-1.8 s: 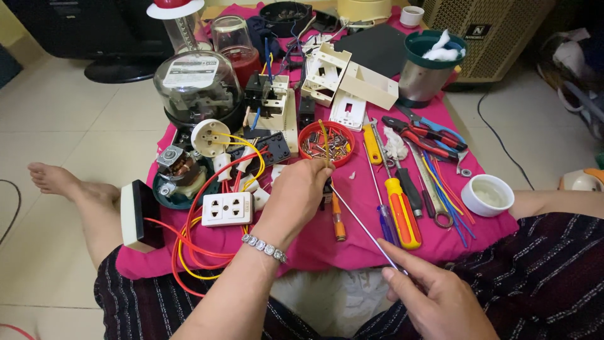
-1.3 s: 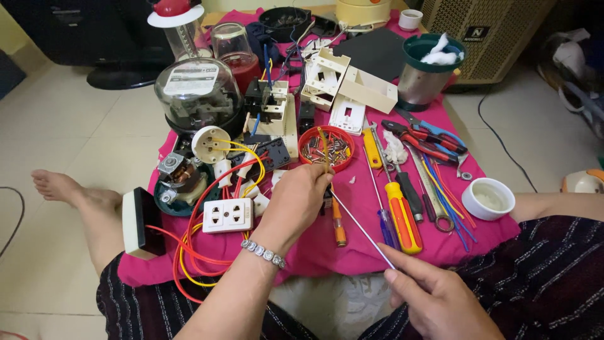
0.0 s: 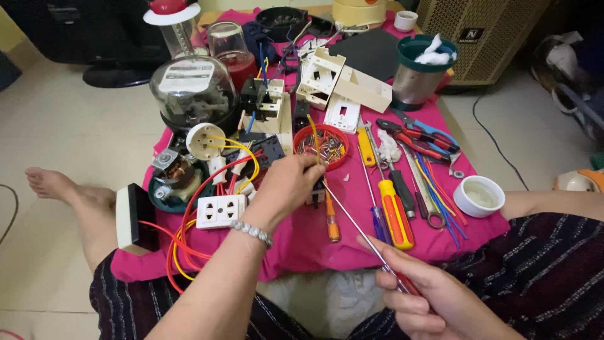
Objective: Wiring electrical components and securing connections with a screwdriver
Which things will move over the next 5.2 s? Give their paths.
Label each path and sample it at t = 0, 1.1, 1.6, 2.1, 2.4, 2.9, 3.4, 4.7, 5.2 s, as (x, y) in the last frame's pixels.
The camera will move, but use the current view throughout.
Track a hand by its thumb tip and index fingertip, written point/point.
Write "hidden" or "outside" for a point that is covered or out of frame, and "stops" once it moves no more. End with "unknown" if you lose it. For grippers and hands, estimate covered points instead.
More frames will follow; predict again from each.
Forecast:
small black circuit breaker with yellow lead: (318, 190) (313, 189) (305, 179) (309, 182) (308, 178) (306, 179) (303, 176) (308, 179) (310, 181)
long red-handled screwdriver: (375, 249) (342, 179) (329, 180) stops
orange tester screwdriver: (331, 215) (331, 215) (331, 215) (331, 215) (331, 215) (331, 215) (331, 215) (348, 167) (340, 171)
left hand: (321, 169)/(319, 166) (314, 167)/(314, 161) (315, 179)/(305, 160) (324, 196)/(307, 163) (318, 192)/(305, 165) (314, 191)/(300, 170) (312, 191)/(292, 163) (315, 195)/(303, 165) (315, 197)/(307, 165)
right hand: (393, 256)/(376, 260) (346, 212)/(358, 175) (321, 201)/(326, 180) (322, 198)/(321, 186) (328, 204)/(327, 188) (343, 198)/(338, 187) (325, 207)/(335, 206) (339, 172)/(338, 163) (338, 176)/(335, 170)

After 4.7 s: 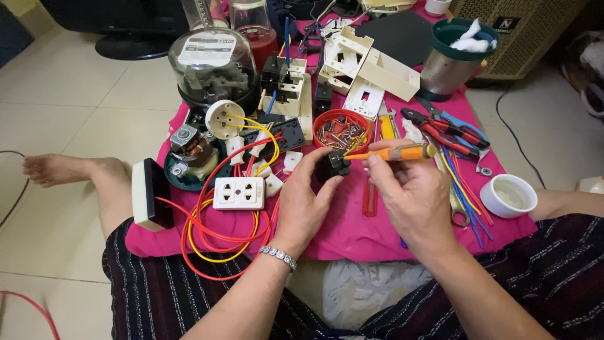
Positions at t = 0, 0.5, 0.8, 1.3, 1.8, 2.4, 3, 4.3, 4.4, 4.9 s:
long red-handled screwdriver: (371, 174) (371, 174) (371, 174) (371, 174) (371, 174) (371, 174) (371, 172) (415, 207) (421, 219) (419, 232)
orange tester screwdriver: (393, 154) (387, 158) (388, 157) (388, 156) (399, 175) (389, 176) (404, 183) stops
left hand: (341, 182)/(331, 149) (341, 183)/(336, 149) (339, 184)/(336, 151) (341, 185)/(338, 151) (334, 171)/(322, 146) (342, 180)/(328, 143) (339, 180)/(326, 140) (337, 176)/(321, 141) (337, 177)/(316, 138) (333, 173)/(310, 137)
right hand: (373, 159)/(373, 149) (372, 163)/(368, 156) (370, 165)/(366, 159) (371, 163)/(365, 158) (395, 184)/(383, 147) (375, 184)/(380, 172) (359, 188)/(383, 196) (408, 223)/(395, 212) (409, 229)/(397, 215) (413, 242)/(396, 222)

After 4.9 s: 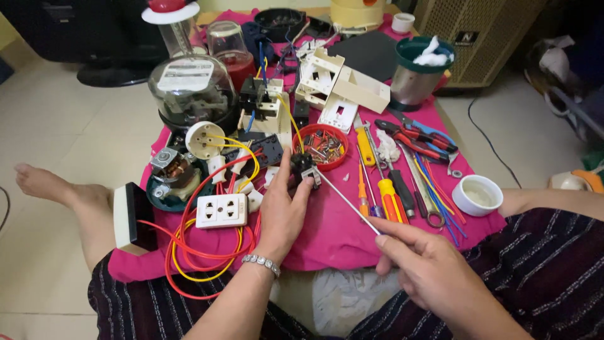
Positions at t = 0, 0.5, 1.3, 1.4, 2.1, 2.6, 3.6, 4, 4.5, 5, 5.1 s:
small black circuit breaker with yellow lead: (305, 170) (306, 171) (310, 174) (309, 173) (308, 175) (311, 175) (316, 179) (318, 181) (321, 184) stops
long red-handled screwdriver: (374, 229) (361, 222) (365, 233) (364, 233) (357, 241) (357, 240) (360, 249) (360, 252) (355, 260) stops
left hand: (310, 183)/(287, 150) (312, 186)/(289, 150) (315, 189)/(301, 161) (314, 190)/(300, 161) (312, 193)/(299, 163) (315, 195)/(304, 163) (318, 200)/(311, 164) (319, 202)/(313, 166) stops
right hand: (386, 242)/(371, 225) (371, 232)/(359, 217) (367, 249)/(357, 228) (368, 254)/(359, 228) (373, 240)/(348, 251) (361, 242)/(354, 251) (360, 238)/(349, 236) (357, 235)/(340, 247) (347, 241)/(341, 251) stops

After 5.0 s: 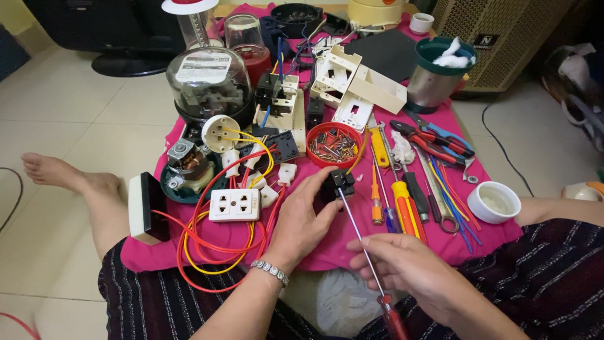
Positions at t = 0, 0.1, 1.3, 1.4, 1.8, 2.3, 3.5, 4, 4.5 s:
small black circuit breaker with yellow lead: (338, 185) (338, 185) (319, 174) (320, 175) (319, 178) (320, 178) (328, 179) (331, 180) (333, 181)
long red-handled screwdriver: (371, 264) (371, 264) (377, 255) (383, 251) (366, 212) (358, 211) stops
orange tester screwdriver: (376, 195) (376, 195) (376, 195) (376, 195) (373, 190) (371, 184) (391, 146) (383, 151) (383, 152)
left hand: (338, 206)/(334, 169) (338, 206)/(333, 169) (327, 192)/(307, 154) (326, 193)/(311, 157) (327, 191)/(315, 163) (327, 196)/(310, 156) (332, 199)/(319, 157) (336, 202)/(328, 159) (336, 202)/(329, 160)
right hand: (368, 240)/(348, 252) (366, 241)/(351, 253) (367, 240)/(361, 245) (373, 224)/(368, 234) (362, 192)/(372, 184) (369, 198)/(381, 186) (387, 146)/(382, 145) (369, 155)/(364, 151) (369, 155)/(366, 151)

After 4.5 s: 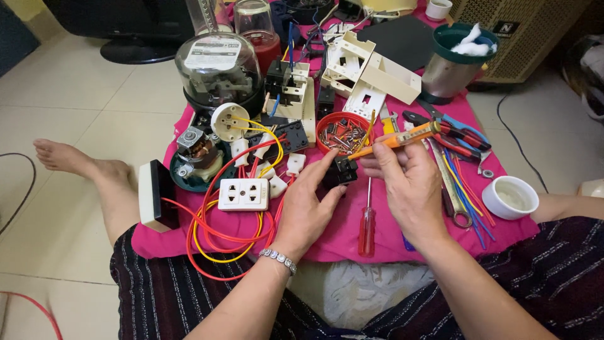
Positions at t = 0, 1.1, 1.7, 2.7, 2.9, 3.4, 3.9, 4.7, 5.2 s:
orange tester screwdriver: (396, 141) (391, 141) (392, 138) (356, 175) (357, 183) stops
short yellow wire: (462, 185) (462, 185) (462, 185) (462, 185) (462, 185) (462, 185) (443, 164) (438, 175) (414, 137)
right hand: (381, 144)/(378, 141) (371, 148)/(375, 145) (371, 148)/(374, 147) (375, 180)/(359, 162) (373, 182)/(358, 165) (441, 177)/(442, 171) (445, 176)/(452, 171) (437, 163)/(436, 150) (411, 145)/(414, 133)

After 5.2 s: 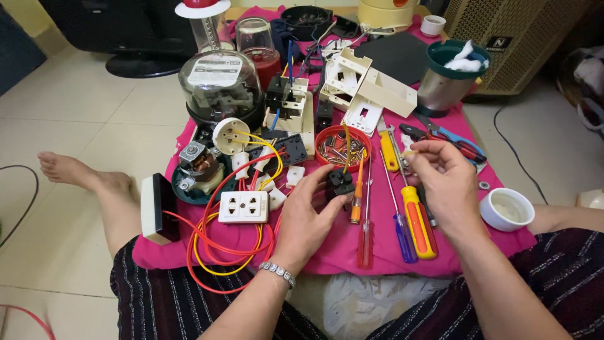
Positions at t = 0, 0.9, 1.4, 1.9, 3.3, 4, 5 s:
long red-handled screwdriver: (367, 214) (367, 214) (367, 214) (367, 214) (367, 214) (411, 206) (408, 238)
short yellow wire: (408, 155) (364, 145) (356, 151) (345, 155) (330, 141) (328, 136) (329, 132)
left hand: (347, 203)/(335, 166) (347, 201)/(334, 165) (348, 202)/(335, 166) (348, 202)/(335, 167) (334, 170)/(336, 166) stops
right hand: (410, 157)/(412, 146) (356, 156)/(354, 159) (350, 158)/(352, 163) (341, 162)/(344, 166) (385, 198)/(383, 196) (418, 212)/(412, 200) (413, 266)/(408, 242)

